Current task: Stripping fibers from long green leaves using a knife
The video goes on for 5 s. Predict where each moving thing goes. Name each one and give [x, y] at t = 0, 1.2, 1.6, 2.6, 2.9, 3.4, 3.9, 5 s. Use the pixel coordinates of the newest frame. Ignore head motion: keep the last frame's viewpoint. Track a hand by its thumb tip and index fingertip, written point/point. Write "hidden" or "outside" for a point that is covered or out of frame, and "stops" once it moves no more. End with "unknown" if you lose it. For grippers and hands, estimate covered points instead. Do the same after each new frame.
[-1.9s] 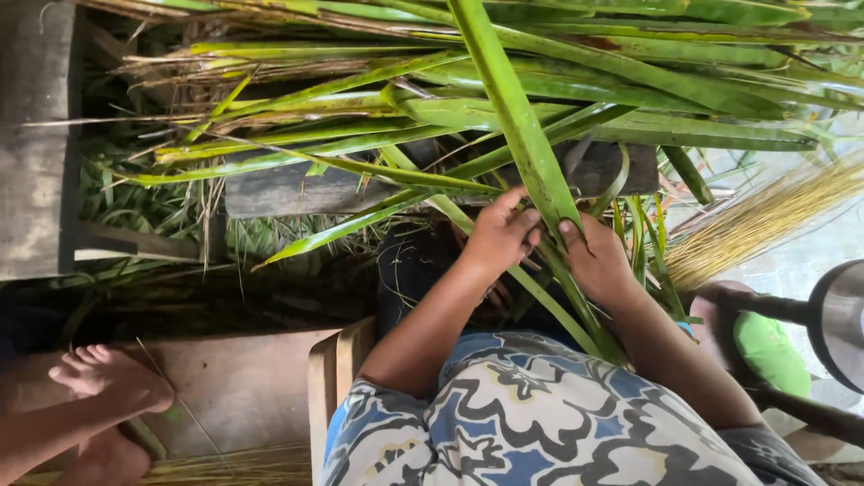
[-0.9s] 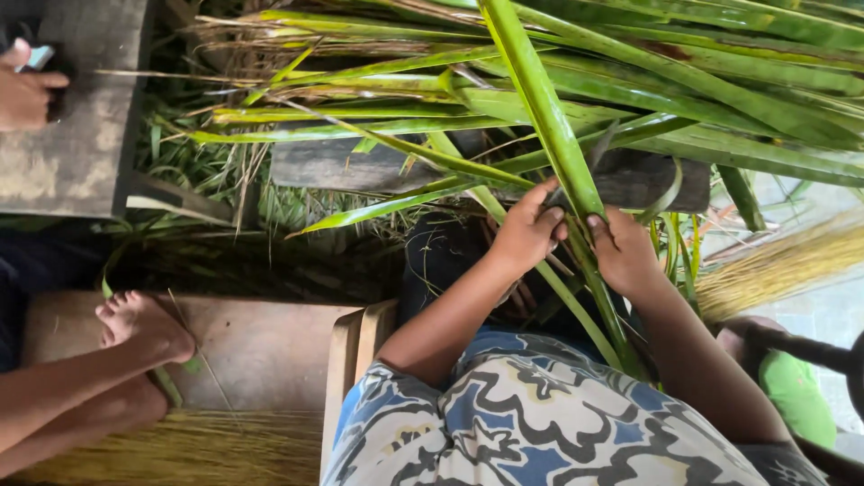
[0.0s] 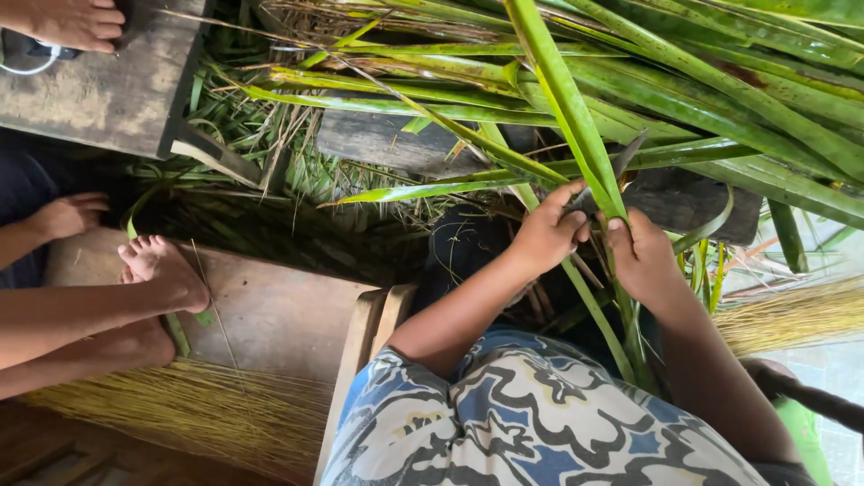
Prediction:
knife with wrapped handle: [583, 200] [551, 186] [510, 155] [319, 167] [369, 167] [587, 230] [639, 233] [642, 241]
long palm leaf with thin midrib: [581, 135] [565, 153] [573, 170] [790, 209] [845, 84] [715, 110] [604, 133] [636, 135]
left hand: [580, 213]/[583, 184] [557, 199]/[560, 167] [509, 163]/[513, 129] [324, 175]/[314, 140] [375, 174]/[364, 142] [570, 248]/[586, 191] [625, 244]/[651, 196] [635, 248]/[657, 206]
right hand: [612, 225]/[608, 232] [638, 254]/[631, 254] [702, 278]/[694, 280] outside [858, 223]/outside [745, 217]/[736, 203] [683, 243]/[681, 228] [710, 302]/[709, 285]

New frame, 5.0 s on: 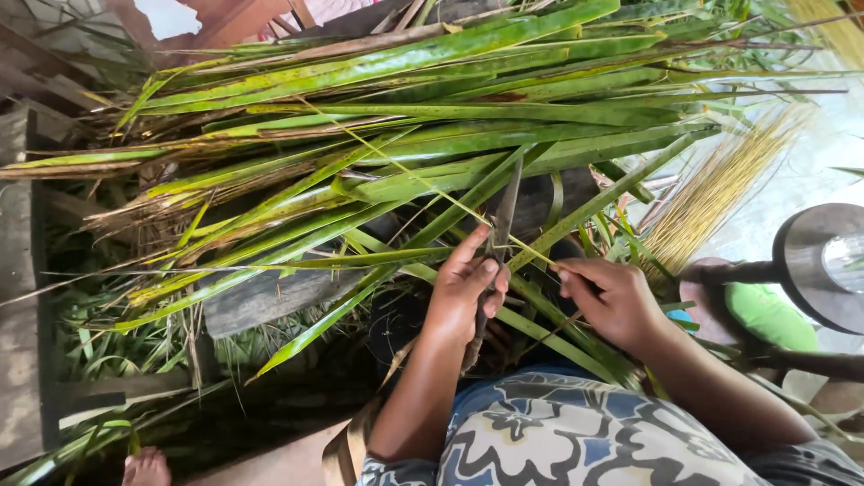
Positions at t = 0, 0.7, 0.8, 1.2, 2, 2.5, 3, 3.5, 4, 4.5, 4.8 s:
knife with wrapped handle: [494, 257] [468, 236] [457, 230] [422, 228] [350, 236] [396, 254] [548, 261] [552, 262] [522, 240] [486, 218] [466, 212]
long palm leaf with thin midrib: [432, 186] [489, 220] [491, 222] [539, 250] [541, 224] [506, 199] [454, 162] [459, 159] [493, 184] [505, 210] [508, 222]
left hand: [492, 266]/[487, 224] [468, 241]/[462, 202] [458, 238]/[452, 200] [424, 229]/[415, 191] [352, 231]/[334, 208] [402, 246]/[391, 209] [536, 283]/[542, 230] [536, 285]/[545, 239] [516, 260]/[514, 213] [486, 231]/[479, 189] [465, 224]/[456, 183]
right hand: [564, 277]/[555, 265] [627, 315]/[624, 306] [641, 319]/[638, 312] [706, 320]/[695, 326] [785, 275]/[773, 260] [738, 238]/[728, 223] [563, 244]/[552, 255] [570, 250]/[553, 255] [584, 281]/[579, 295] [619, 315]/[627, 334] [640, 333]/[649, 352]

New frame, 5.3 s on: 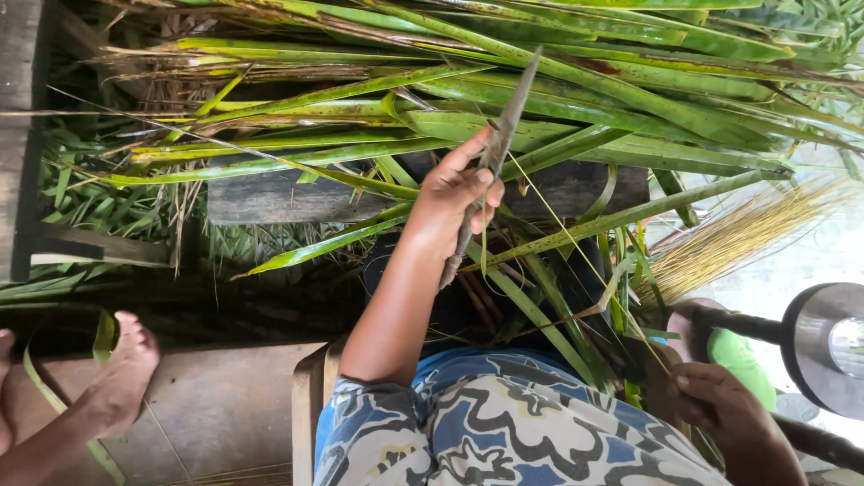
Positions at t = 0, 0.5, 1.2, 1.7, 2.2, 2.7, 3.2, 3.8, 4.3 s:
knife with wrapped handle: [491, 165] [424, 153] [553, 256] [535, 240] [486, 199] [411, 172] [518, 223] [559, 266] [535, 237]
long palm leaf with thin midrib: [567, 232] [588, 211] [515, 134] [503, 146] [512, 191] [654, 170] [460, 139] [501, 150] [506, 149]
left hand: [487, 179]/[488, 131] [423, 158]/[412, 116] [550, 265]/[563, 221] [531, 249]/[542, 203] [484, 215]/[488, 162] [411, 180]/[403, 143] [516, 229]/[527, 182] [547, 279]/[569, 230] [527, 248]/[541, 203]
right hand: [676, 382]/[680, 404] [688, 381]/[681, 364] [578, 254]/[574, 244] [598, 291]/[590, 281] [644, 334]/[630, 328] [704, 305]/[689, 305] [589, 265]/[576, 247] [576, 249]/[559, 261] [575, 267]/[562, 279]

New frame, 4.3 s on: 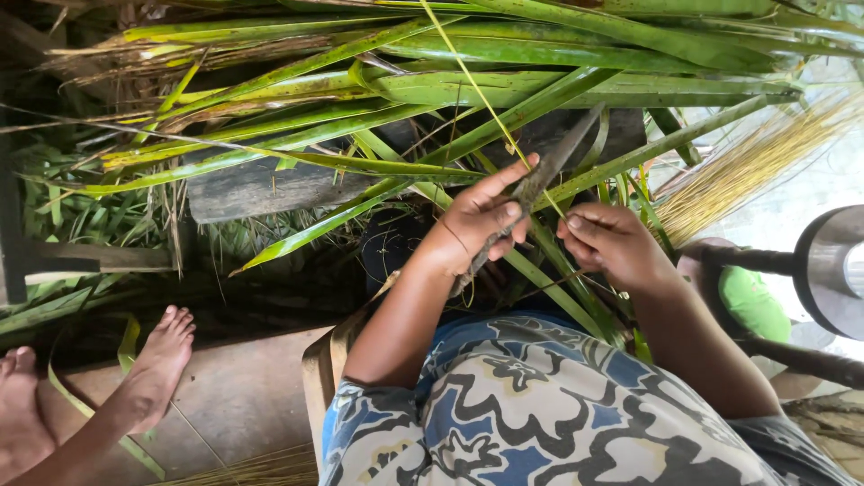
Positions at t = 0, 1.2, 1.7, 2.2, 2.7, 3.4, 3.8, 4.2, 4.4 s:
knife with wrapped handle: [527, 197] [548, 218] [513, 191] [444, 160] [516, 173] [534, 199] [528, 197] [501, 173] [485, 170]
long palm leaf with thin midrib: [486, 105] [483, 103] [471, 104] [551, 125] [510, 120] [464, 86] [472, 86] [467, 93] [458, 100]
left hand: [519, 210]/[530, 159] [541, 231]/[555, 185] [509, 199]/[519, 151] [450, 160]/[443, 119] [513, 186]/[521, 145] [531, 206]/[538, 160] [524, 205]/[535, 159] [496, 183]/[507, 136] [482, 172]/[489, 126]
right hand: [573, 223]/[561, 237] [574, 198]/[565, 221] [575, 213]/[564, 215] [599, 194]/[589, 193] [554, 198]/[546, 193] [557, 178]/[549, 185] [565, 188]/[554, 188] [571, 204]/[561, 201] [578, 209]/[568, 205]

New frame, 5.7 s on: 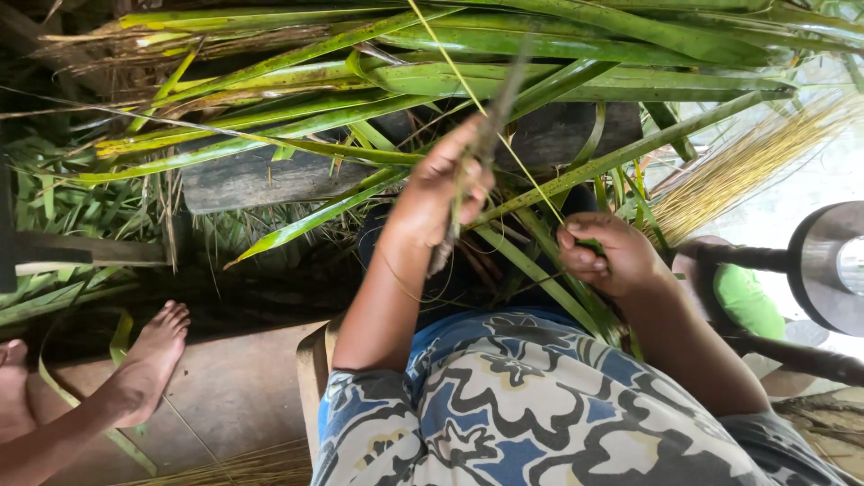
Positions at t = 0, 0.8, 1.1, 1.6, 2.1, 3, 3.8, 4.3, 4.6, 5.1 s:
knife with wrapped handle: [482, 151] [495, 159] [531, 204] [528, 198] [543, 212] [541, 208] [533, 204] [539, 197] [486, 169] [559, 201]
long palm leaf with thin midrib: [479, 108] [656, 77] [652, 148] [643, 177] [682, 267] [704, 246] [674, 267] [658, 264] [665, 215] [709, 262]
left hand: [478, 164]/[484, 114] [491, 175]/[501, 128] [530, 208]/[527, 163] [525, 203]/[536, 163] [542, 218]/[554, 176] [536, 211]/[554, 163] [535, 204]/[552, 160] [539, 194]/[553, 155] [494, 151]/[499, 112] [554, 206]/[579, 153]
right hand: [571, 231]/[568, 244] [599, 182]/[582, 180] [579, 153]/[584, 146] [603, 171]/[599, 166] [583, 186]/[588, 184] [586, 180]/[594, 174] [578, 184]/[588, 181] [581, 192]/[590, 191] [624, 175]/[621, 182] [594, 185]/[608, 174]

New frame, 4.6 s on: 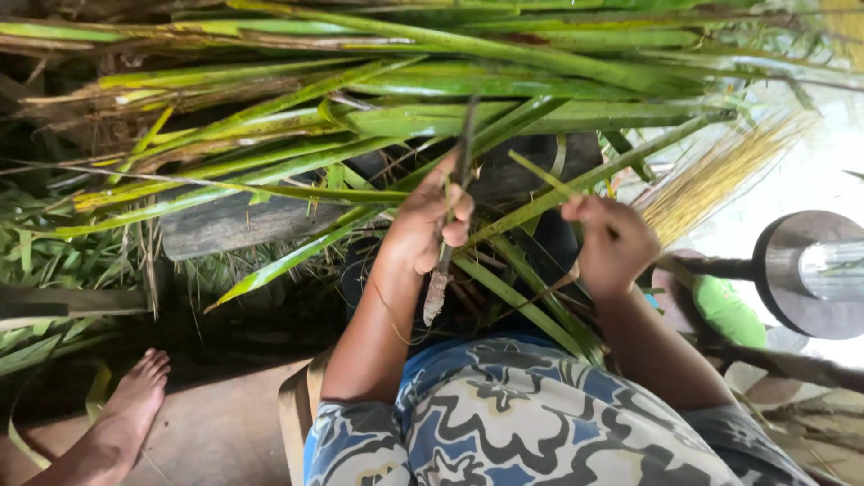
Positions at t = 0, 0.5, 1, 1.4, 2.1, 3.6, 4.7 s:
knife with wrapped handle: [454, 203] [522, 229] [496, 207] [473, 207] [512, 222] [492, 236] [499, 240]
long palm leaf with thin midrib: [621, 236] [665, 279] [660, 278] [682, 264] [674, 273] [618, 270] [469, 133]
left hand: [459, 186]/[463, 149] [516, 235]/[537, 184] [491, 214]/[497, 168] [470, 201]/[475, 153] [508, 232]/[517, 182] [486, 243]/[500, 197] [492, 248]/[502, 206]
right hand: [580, 202]/[579, 208] [554, 212]/[566, 202] [567, 218]/[574, 216] [588, 206]/[591, 206] [581, 215]/[580, 212] [536, 225]/[544, 226] [517, 236]/[515, 243]

